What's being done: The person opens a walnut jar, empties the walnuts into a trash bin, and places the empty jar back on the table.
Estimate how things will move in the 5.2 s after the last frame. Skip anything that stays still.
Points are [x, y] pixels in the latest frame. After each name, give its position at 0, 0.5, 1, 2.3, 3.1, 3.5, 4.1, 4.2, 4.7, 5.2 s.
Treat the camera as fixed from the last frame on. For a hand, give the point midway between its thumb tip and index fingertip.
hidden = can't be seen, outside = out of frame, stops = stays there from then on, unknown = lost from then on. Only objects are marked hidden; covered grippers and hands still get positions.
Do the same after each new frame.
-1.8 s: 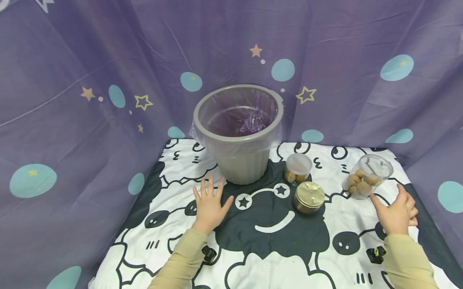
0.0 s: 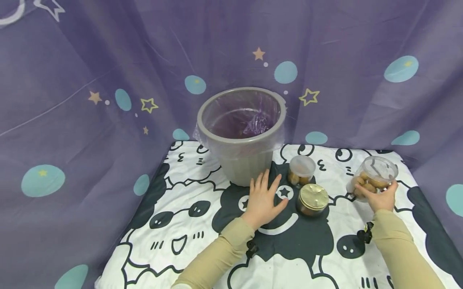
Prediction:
large clear plastic jar of walnuts: [372, 179] [367, 176] [361, 176] [342, 178] [324, 191] [321, 194] [318, 192] stops
clear plastic screw lid: [381, 168] [375, 167] [363, 165] [335, 172] [313, 189] [311, 190] [309, 188] stops
left hand: [278, 186] [285, 185] [290, 189] [302, 183] [318, 191] [318, 194] [317, 193] [315, 193] [316, 191] [314, 189]
right hand: [369, 180] [362, 178] [357, 178] [339, 181] [320, 192] [316, 192] [312, 191] [311, 190] [310, 192] [308, 193]

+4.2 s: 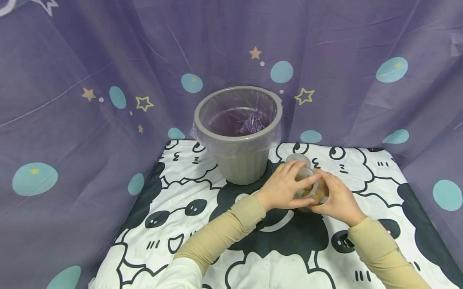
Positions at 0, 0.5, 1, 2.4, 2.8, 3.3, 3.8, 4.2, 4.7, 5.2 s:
clear plastic screw lid: [305, 185] [304, 184] [304, 184] [299, 186] [297, 186] stops
left hand: [312, 190] [312, 188] [310, 186] [294, 193] [297, 191] [298, 186] [298, 189] [294, 197] stops

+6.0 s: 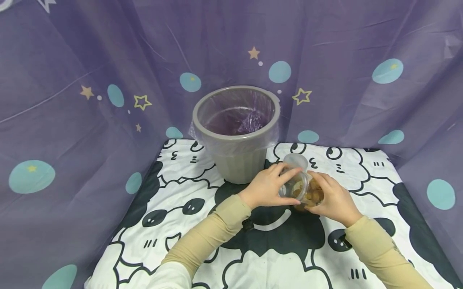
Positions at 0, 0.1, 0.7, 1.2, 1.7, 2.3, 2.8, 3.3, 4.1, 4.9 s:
clear plastic screw lid: [294, 185] [294, 185] [293, 186] [293, 186] [292, 186] [291, 186] [289, 185] [288, 184] [283, 185] [258, 188]
left hand: [294, 187] [294, 187] [292, 196] [290, 193] [292, 192] [292, 193] [291, 191] [291, 187] [284, 184] [257, 188]
right hand: [303, 191] [303, 191] [302, 190] [301, 191] [303, 191] [302, 191] [301, 191] [301, 191] [305, 189] [311, 187]

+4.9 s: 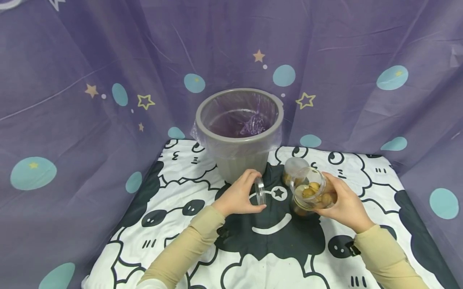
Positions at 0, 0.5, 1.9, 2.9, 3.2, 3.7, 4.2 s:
clear plastic screw lid: [260, 191] [239, 196] [207, 201] [200, 198] stops
left hand: [258, 191] [237, 194] [203, 200] [196, 196] [194, 195] stops
right hand: [313, 192] [318, 193] [321, 194] stops

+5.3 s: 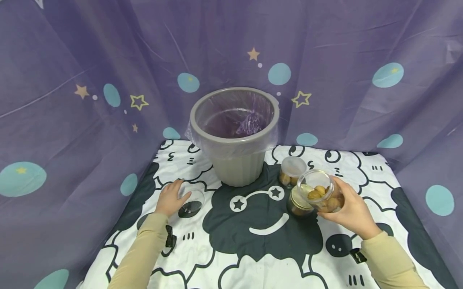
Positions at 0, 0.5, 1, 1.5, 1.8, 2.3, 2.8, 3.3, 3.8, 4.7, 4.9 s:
large clear plastic jar of walnuts: [322, 192] [323, 192] [324, 192] [327, 191] [326, 190] [326, 190] [329, 176] [331, 140] [326, 107] [293, 97] [287, 98]
left hand: [182, 185] [170, 174] [166, 158] [182, 140] [200, 132] [220, 129] stops
right hand: [320, 196] [321, 195] [322, 195] [325, 195] [323, 194] [324, 193] [327, 179] [328, 143] [324, 111] [293, 99] [287, 99]

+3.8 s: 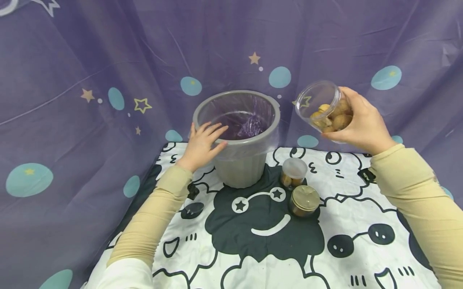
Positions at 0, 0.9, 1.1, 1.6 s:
large clear plastic jar of walnuts: [326, 108] [293, 99] [288, 100] [278, 109]
right hand: [324, 113] [294, 101] [288, 101] [278, 107]

